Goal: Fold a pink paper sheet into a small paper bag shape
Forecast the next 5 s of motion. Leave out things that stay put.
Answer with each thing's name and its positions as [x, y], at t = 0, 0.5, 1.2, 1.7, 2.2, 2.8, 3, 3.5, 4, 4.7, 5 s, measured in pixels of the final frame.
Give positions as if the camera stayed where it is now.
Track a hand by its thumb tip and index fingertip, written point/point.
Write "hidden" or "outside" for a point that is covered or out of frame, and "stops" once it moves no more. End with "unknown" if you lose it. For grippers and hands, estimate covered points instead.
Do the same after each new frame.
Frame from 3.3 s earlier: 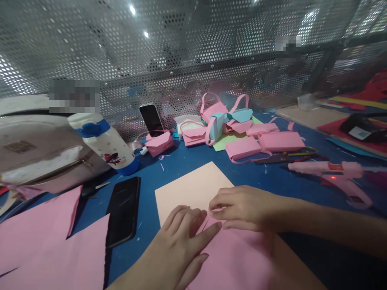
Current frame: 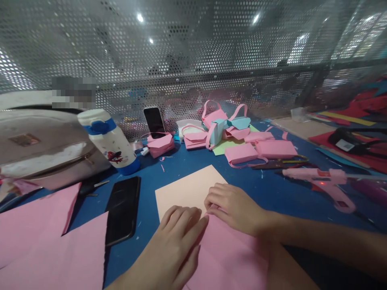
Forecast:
creased pink paper sheet: [225, 259] [224, 262] [226, 268] [226, 267] [228, 260] [227, 258] [229, 259] [229, 257] [228, 264] stops
left hand: [193, 243]/[210, 227] [192, 244]/[211, 224] [192, 246]/[213, 227] [191, 246]/[216, 222] [193, 244]/[213, 219] [193, 243]/[212, 216] [193, 244]/[214, 217] [195, 247]/[220, 221] [209, 258]/[224, 227] [216, 269]/[227, 225] [214, 265]/[226, 226]
right hand: [208, 208]/[210, 211] [213, 208]/[212, 212] [206, 210]/[212, 211] [211, 209]/[212, 211] [216, 214]/[212, 218] [222, 225]/[215, 224] [227, 227]/[220, 229] [226, 224]/[223, 228] [228, 223]/[225, 231] [230, 226]/[227, 233] [227, 222]/[224, 229]

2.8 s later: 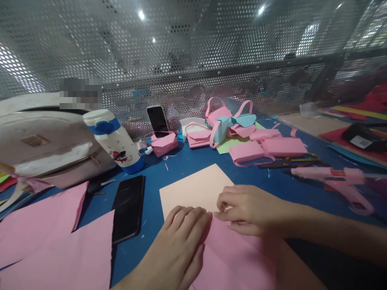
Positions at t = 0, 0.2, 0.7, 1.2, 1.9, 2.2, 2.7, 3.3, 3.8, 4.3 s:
creased pink paper sheet: [233, 259] [235, 260] [235, 259] [235, 266] [235, 266] [234, 264] [234, 263] [233, 266] [235, 277] outside
left hand: [198, 243]/[217, 216] [198, 244]/[219, 218] [200, 247]/[225, 222] [214, 258]/[230, 228] [222, 270]/[233, 226] [220, 267]/[232, 227] [218, 265]/[232, 227] [216, 262]/[230, 228] [217, 265]/[233, 234] [175, 261]/[184, 225]
right hand: [227, 225]/[220, 224] [233, 228]/[226, 230] [232, 224]/[228, 228] [234, 224]/[231, 232] [236, 227]/[232, 234] [233, 223]/[230, 230] [232, 223]/[233, 230] [240, 221]/[240, 222] [241, 215]/[250, 217] [237, 246]/[243, 232]

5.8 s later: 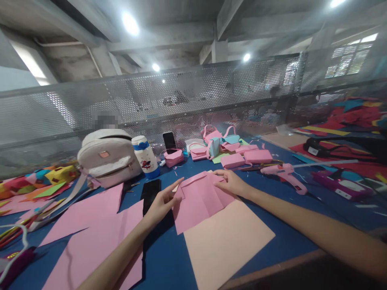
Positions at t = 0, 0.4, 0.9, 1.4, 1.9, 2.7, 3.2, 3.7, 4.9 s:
creased pink paper sheet: [200, 200] [197, 207] [203, 218] [203, 220] [206, 239] [205, 230] [202, 223] [203, 222] [202, 208]
left hand: [183, 195]/[183, 179] [183, 191]/[176, 204] [189, 195]/[180, 210] [189, 197]/[178, 209] [199, 204]/[188, 220] [194, 202]/[185, 220] [191, 198]/[182, 217] [188, 193]/[180, 211] [185, 191]/[180, 204]
right hand: [214, 184]/[207, 177] [209, 190]/[206, 186] [207, 190]/[212, 190] [207, 190]/[213, 191] [201, 205]/[204, 206] [205, 199]/[209, 200] [205, 191]/[208, 194] [207, 190]/[214, 191] [210, 179]/[215, 183]

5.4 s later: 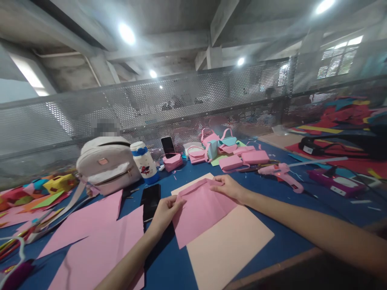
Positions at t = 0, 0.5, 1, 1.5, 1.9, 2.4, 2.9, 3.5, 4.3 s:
creased pink paper sheet: [202, 208] [206, 215] [206, 220] [201, 215] [198, 211] [200, 203] [199, 205] [198, 203] [202, 206]
left hand: [188, 200]/[184, 208] [195, 206]/[188, 212] [189, 199]/[176, 214] [184, 196]/[173, 210] [181, 194]/[173, 210] [185, 199]/[180, 183] [176, 191]/[179, 192] [172, 187]/[170, 197] [178, 194]/[179, 189]
right hand: [208, 188]/[210, 188] [207, 188]/[213, 189] [207, 187]/[216, 191] [208, 184]/[217, 188] [209, 183]/[216, 187] [211, 184]/[209, 177] [212, 179]/[209, 182] [212, 176]/[212, 180] [214, 180]/[208, 178]

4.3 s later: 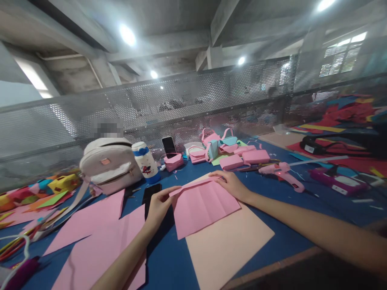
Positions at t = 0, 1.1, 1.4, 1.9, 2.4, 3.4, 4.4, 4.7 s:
creased pink paper sheet: [203, 205] [198, 212] [197, 212] [197, 213] [204, 222] [211, 222] [208, 211] [210, 217]
left hand: [179, 193]/[180, 188] [175, 188]/[167, 199] [174, 189]/[168, 199] [174, 189]/[170, 197] [185, 199]/[180, 199] [198, 208]/[199, 196] [199, 199]/[208, 197] [204, 212]/[211, 202]
right hand: [214, 179]/[208, 178] [211, 181]/[213, 187] [210, 180]/[215, 187] [210, 180]/[213, 187] [208, 189]/[207, 190] [214, 195]/[216, 195] [216, 194]/[211, 197] [218, 196]/[211, 199]

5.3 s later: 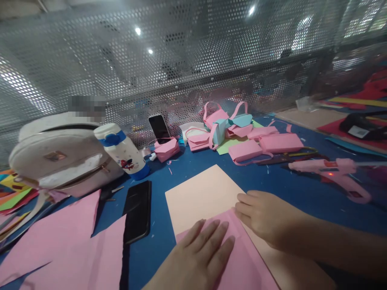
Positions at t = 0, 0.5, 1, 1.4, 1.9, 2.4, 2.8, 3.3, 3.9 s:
creased pink paper sheet: [230, 262] [230, 256] [227, 258] [232, 283] outside [241, 289] outside outside [231, 242]
left hand: [224, 269]/[235, 239] [227, 266]/[243, 247] [230, 266]/[241, 250] [236, 279]/[242, 257] outside/[244, 258] outside/[252, 261] [227, 240]/[232, 217] [237, 239]/[245, 231] [198, 223]/[193, 207]
right hand: [247, 220]/[249, 227] [242, 214]/[240, 223] [223, 230]/[203, 230] [188, 252]/[173, 256] [214, 236]/[195, 234] [262, 217]/[226, 213] [274, 257]/[250, 243] [275, 235]/[251, 222] [256, 216]/[241, 197]

